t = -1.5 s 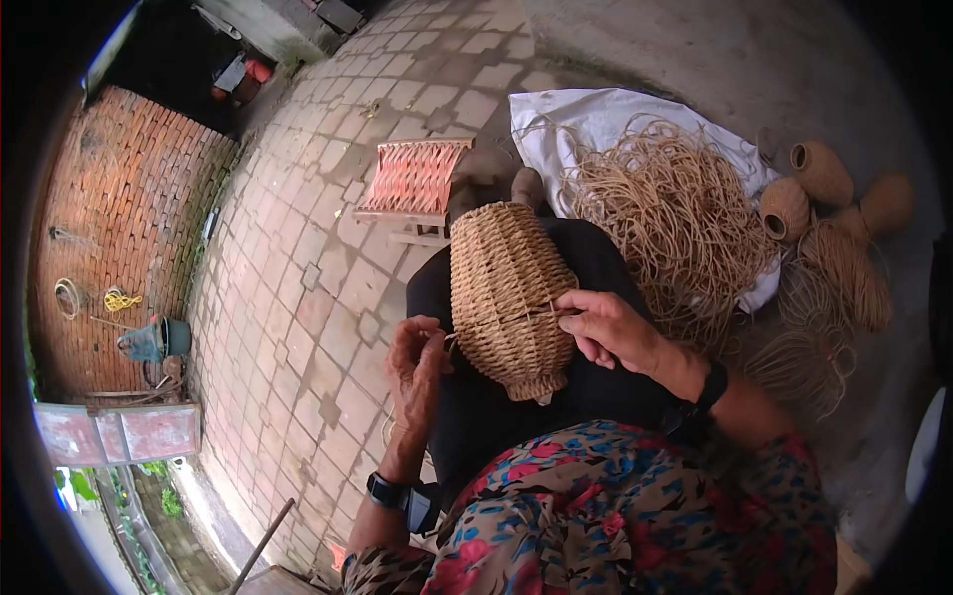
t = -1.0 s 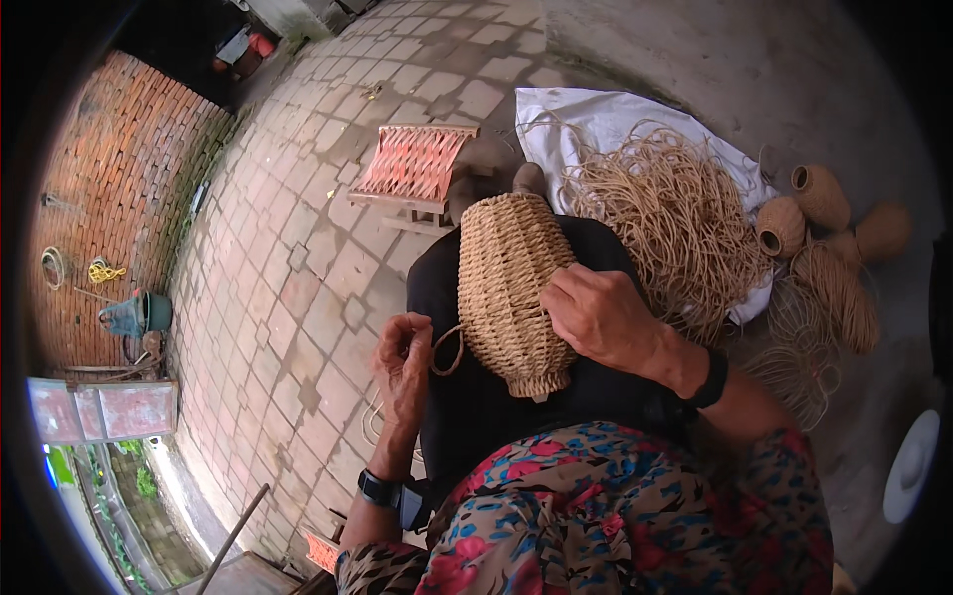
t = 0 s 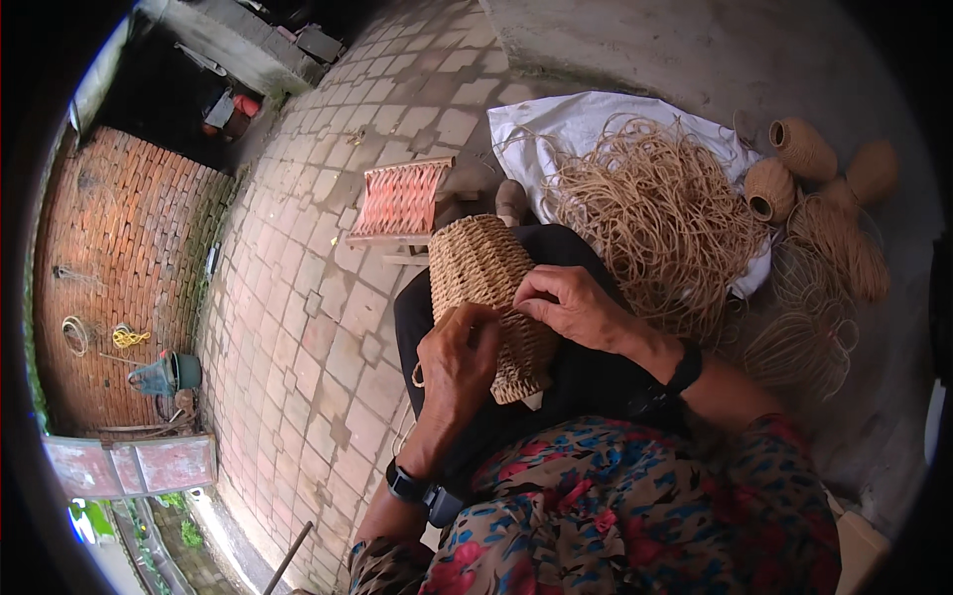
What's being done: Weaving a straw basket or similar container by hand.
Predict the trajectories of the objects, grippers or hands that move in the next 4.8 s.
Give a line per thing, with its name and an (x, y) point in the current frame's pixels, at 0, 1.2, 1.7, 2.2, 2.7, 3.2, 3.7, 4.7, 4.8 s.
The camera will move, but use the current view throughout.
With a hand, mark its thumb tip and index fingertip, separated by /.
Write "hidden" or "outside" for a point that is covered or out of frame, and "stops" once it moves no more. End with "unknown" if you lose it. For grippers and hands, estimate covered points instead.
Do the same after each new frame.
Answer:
woven straw basket: (488, 297) (485, 297) (480, 301) (502, 299) (500, 315) (501, 318) (508, 323) (537, 304) (535, 303)
left hand: (494, 325)/(492, 320) (508, 335)/(507, 282) (514, 344)/(514, 283) (407, 342)/(409, 329) (501, 229)/(490, 215) (497, 235)/(485, 218) (515, 214)/(510, 176) (506, 354)/(478, 299) (496, 325)/(461, 277)
right hand: (519, 307)/(524, 303) (533, 312)/(529, 306) (529, 314)/(527, 305) (642, 264)/(639, 256) (572, 300)/(586, 300) (593, 290)/(611, 294) (519, 164)/(492, 172) (588, 192)/(581, 189) (580, 194)/(576, 189)

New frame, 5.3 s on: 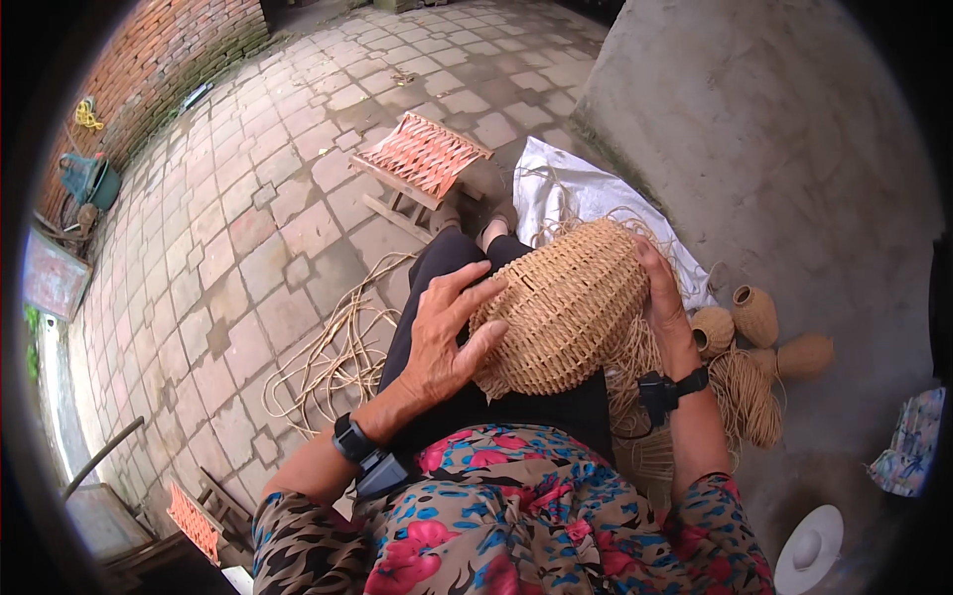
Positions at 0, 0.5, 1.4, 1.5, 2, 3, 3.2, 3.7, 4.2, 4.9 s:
woven straw basket: (560, 308) (560, 306) (539, 287) (537, 285) (508, 271) (483, 289) (458, 289) (400, 295) (456, 294) (514, 302)
left hand: (505, 335)/(502, 281) (520, 371)/(523, 311) (542, 282)/(527, 233) (525, 274)/(514, 230) (453, 213)/(455, 188) (404, 215)/(434, 214) (363, 213)/(404, 207) (325, 260)/(374, 254) (358, 226)/(397, 228) (472, 265)/(470, 241)
right hand: (644, 249)/(621, 232) (646, 247)/(618, 232) (597, 195)/(573, 210) (620, 205)/(588, 216) (607, 232)/(575, 229) (570, 264)/(551, 260) (539, 261)/(517, 245) (482, 268)/(436, 256) (551, 252)/(520, 257) (577, 263)/(549, 262)

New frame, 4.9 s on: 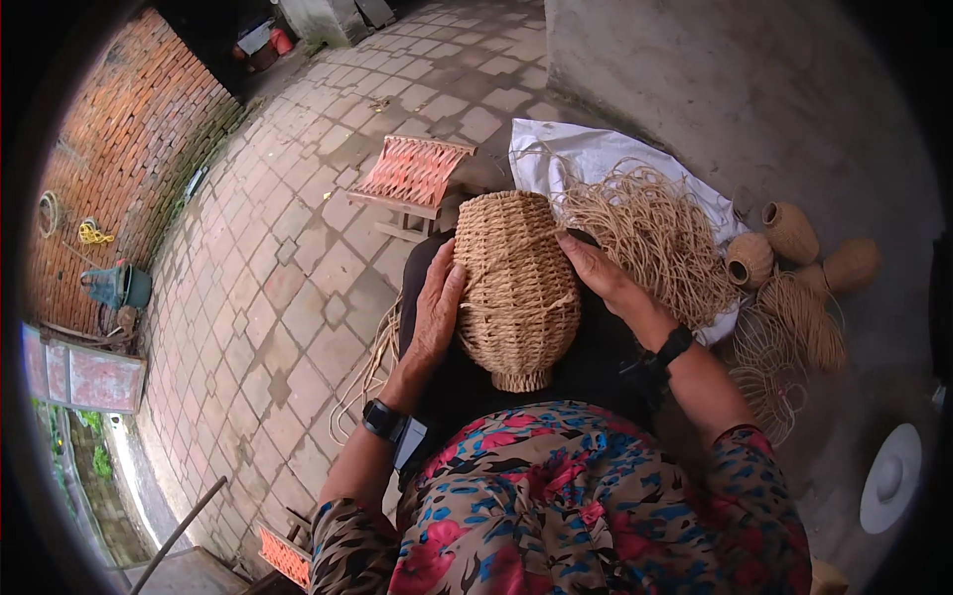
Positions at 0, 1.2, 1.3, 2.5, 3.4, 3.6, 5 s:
woven straw basket: (515, 289) (507, 290) (507, 290) (508, 283) (502, 282) stops
left hand: (458, 266)/(457, 244) (470, 317)/(465, 310) (473, 318)/(467, 311) (446, 281)/(476, 302) (375, 262)/(407, 286) (367, 261)/(397, 285) (370, 261)/(411, 284)
right hand: (564, 234)/(546, 239) (561, 251)/(554, 249) (560, 250)/(554, 248) (554, 250)/(552, 248) (548, 301)/(540, 298) (544, 312)/(535, 293) (532, 229)/(529, 196)

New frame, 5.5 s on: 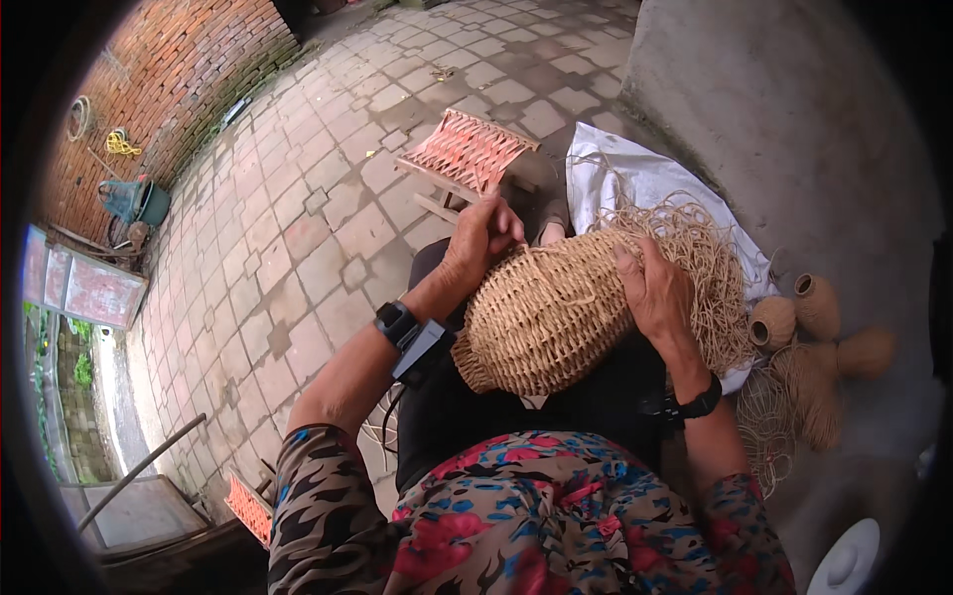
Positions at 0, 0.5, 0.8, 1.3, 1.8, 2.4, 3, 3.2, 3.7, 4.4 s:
left hand: (484, 186)/(495, 222) (536, 194)/(537, 232) (534, 195)/(538, 233) (531, 195)/(540, 232) (556, 200)/(572, 216) (489, 238)/(482, 209) (521, 231)/(534, 229) (522, 231)/(535, 231) (531, 228)/(543, 229) (488, 265)/(496, 234)
right hand: (619, 248)/(635, 257) (636, 274)/(645, 251) (564, 301)/(534, 285) (580, 300)/(548, 293) (571, 248)/(571, 229) (570, 219)/(564, 239) (597, 257)/(581, 255) (600, 258)/(585, 260) (606, 261)/(587, 263) (611, 208)/(604, 224)

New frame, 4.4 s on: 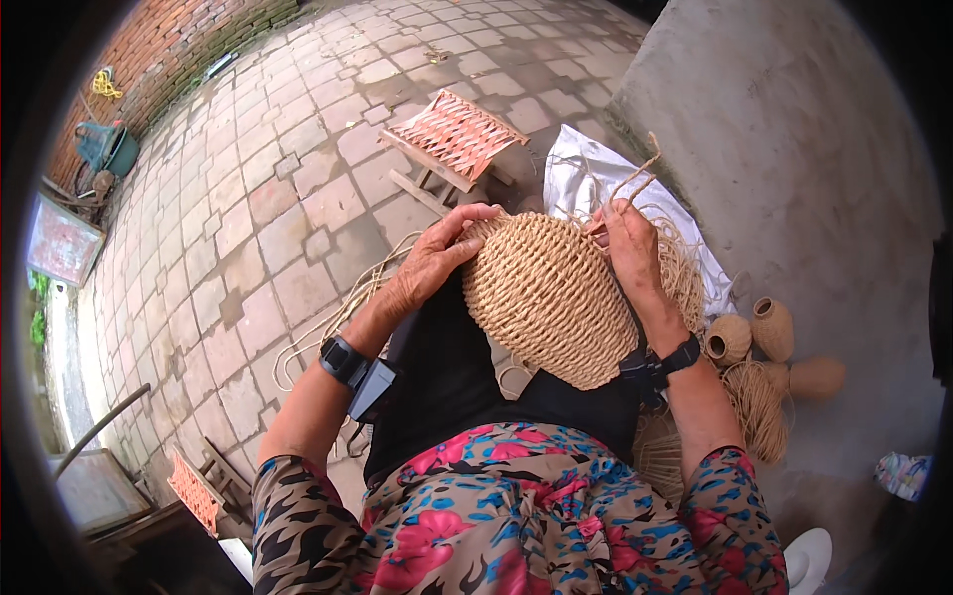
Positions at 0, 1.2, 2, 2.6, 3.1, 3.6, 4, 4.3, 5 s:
woven straw basket: (546, 297) (551, 320) (540, 314) (544, 312) (540, 302) (544, 282) (580, 283) (562, 281) (548, 312)
left hand: (485, 245)/(494, 215) (552, 355)/(539, 263) (546, 322)/(538, 249) (559, 299)/(544, 239) (576, 294)/(582, 250) (528, 239)/(524, 198) (501, 349)/(506, 323) (496, 233)/(505, 217) (518, 374)/(506, 312)
right hand: (608, 207)/(596, 222) (649, 276)/(632, 261) (630, 316)/(614, 290) (609, 375)/(616, 319) (614, 343)/(620, 288) (626, 311)/(627, 286) (659, 246)/(645, 239) (662, 253)/(646, 246) (608, 217)/(575, 219)

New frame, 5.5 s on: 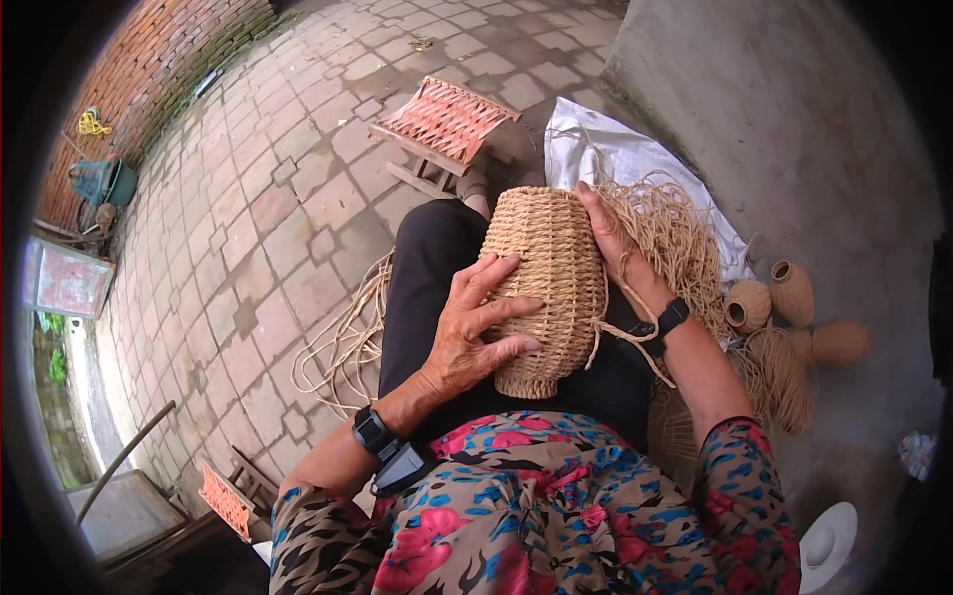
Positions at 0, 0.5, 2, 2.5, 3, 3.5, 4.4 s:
woven straw basket: (542, 290) (542, 288) (545, 274) (548, 275) (557, 273) stops
left hand: (538, 360)/(539, 299) (531, 357)/(530, 294) (522, 281)/(514, 276) (548, 299)/(551, 275) (524, 262)/(522, 267) (507, 266)/(508, 269) (514, 274)/(518, 275)
right hand: (588, 185)/(560, 188) (564, 177)/(554, 206) (577, 287)/(583, 280) (585, 286)/(592, 283) (681, 247)/(663, 251) (574, 365)/(591, 358) (592, 255)/(592, 256)

